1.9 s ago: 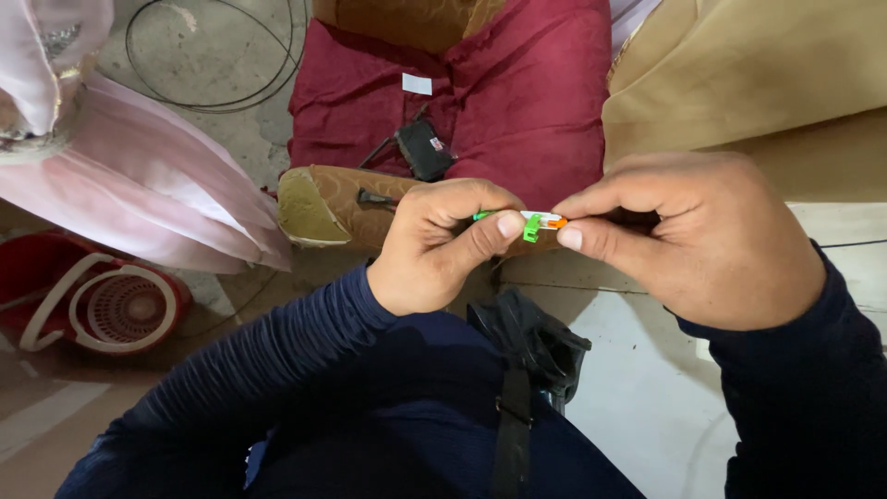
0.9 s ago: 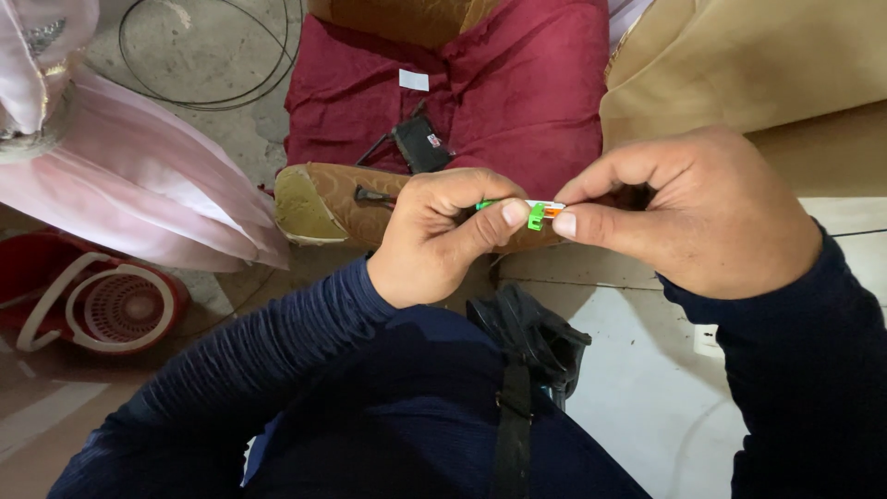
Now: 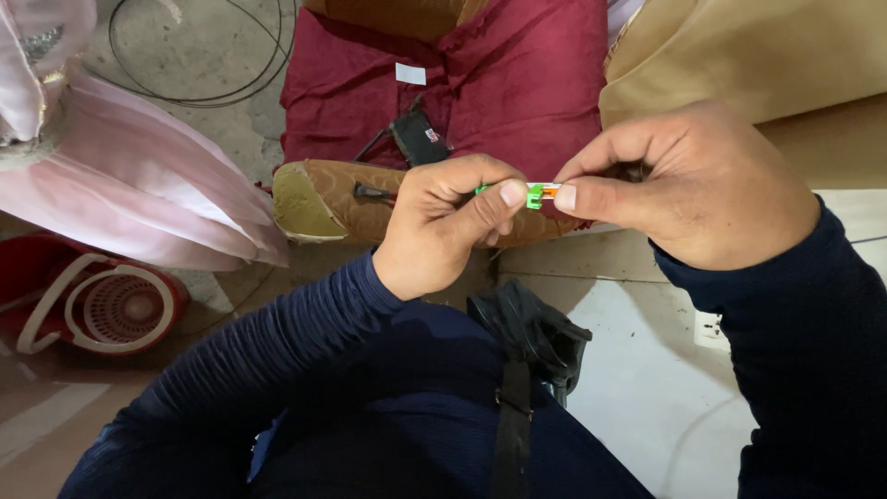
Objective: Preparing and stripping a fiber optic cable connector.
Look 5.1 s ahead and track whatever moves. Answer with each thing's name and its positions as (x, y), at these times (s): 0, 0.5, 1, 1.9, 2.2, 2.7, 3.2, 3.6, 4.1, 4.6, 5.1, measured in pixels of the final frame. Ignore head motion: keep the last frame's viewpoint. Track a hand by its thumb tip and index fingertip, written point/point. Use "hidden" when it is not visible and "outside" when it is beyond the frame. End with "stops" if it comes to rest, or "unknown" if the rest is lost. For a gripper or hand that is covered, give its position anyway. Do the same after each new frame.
green fiber optic connector: (532, 194) (540, 191) (541, 181) (545, 176) (545, 176) (555, 180) (563, 168) (576, 160) (594, 154) (593, 149) (592, 141)
thin black fiber optic cable: (610, 180) (610, 178) (614, 169) (580, 175) (582, 175) (639, 176) (603, 175) (616, 173) (633, 172) stops
left hand: (516, 193)/(530, 200) (524, 188)/(535, 200) (523, 178)/(536, 190) (525, 170)/(537, 189) (523, 169)/(535, 187) (537, 180)/(548, 187) (544, 157)/(557, 180) (560, 144)/(572, 163) (576, 137)/(587, 157) (581, 135)/(586, 162) (577, 120)/(583, 148)
right hand: (566, 195)/(558, 191) (581, 189)/(569, 190) (575, 178)/(569, 179) (591, 176)/(605, 162) (596, 180)/(579, 162) (594, 183)/(576, 189) (620, 182)/(590, 164) (622, 186)/(598, 165) (649, 179)/(625, 158) (648, 178)/(623, 159) (643, 178)/(622, 150)

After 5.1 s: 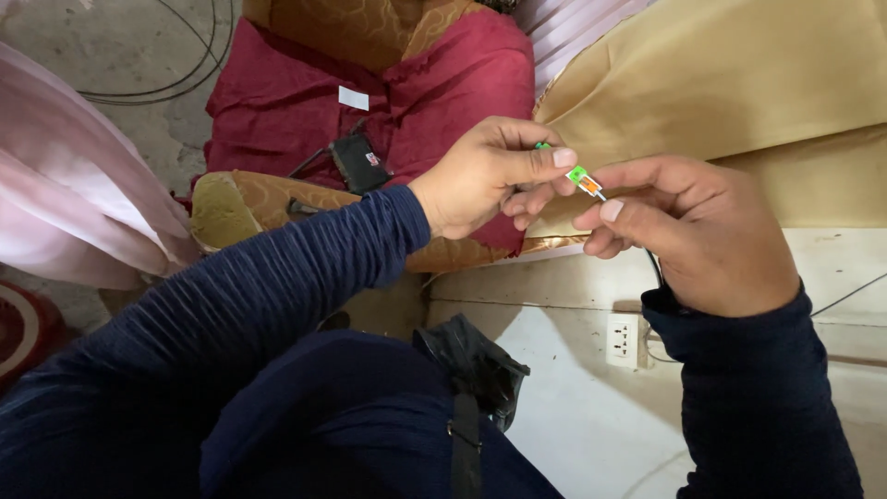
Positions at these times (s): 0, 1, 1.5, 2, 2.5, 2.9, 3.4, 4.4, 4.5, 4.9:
green fiber optic connector: (575, 173) (583, 183) (590, 190) (583, 215) (613, 218) (648, 256) (531, 161) (359, 236) (352, 239) (399, 223)
thin black fiber optic cable: (604, 201) (608, 203) (659, 219) (640, 237) (623, 253) (583, 246) (541, 238) (413, 262) (405, 267) (456, 251)
small yellow connector clip: hidden hidden hidden hidden (598, 220) (616, 255) (459, 248) (351, 242) (356, 247) (430, 209)
left hand: (566, 153)/(565, 179) (580, 172)/(578, 189) (588, 182)/(578, 199) (592, 216)/(567, 222) (625, 265)/(637, 238) (608, 272)/(626, 255) (538, 191)/(537, 193) (384, 244)/(383, 242) (375, 246)/(375, 247) (420, 229)/(410, 233)
right hand: (617, 206)/(597, 184) (619, 208)/(602, 189) (610, 211)/(595, 193) (602, 232)/(585, 224) (608, 252)/(601, 240) (641, 267)/(662, 258) (553, 295)/(546, 285) (348, 248)/(350, 241) (355, 248)/(357, 243) (484, 287)/(483, 287)

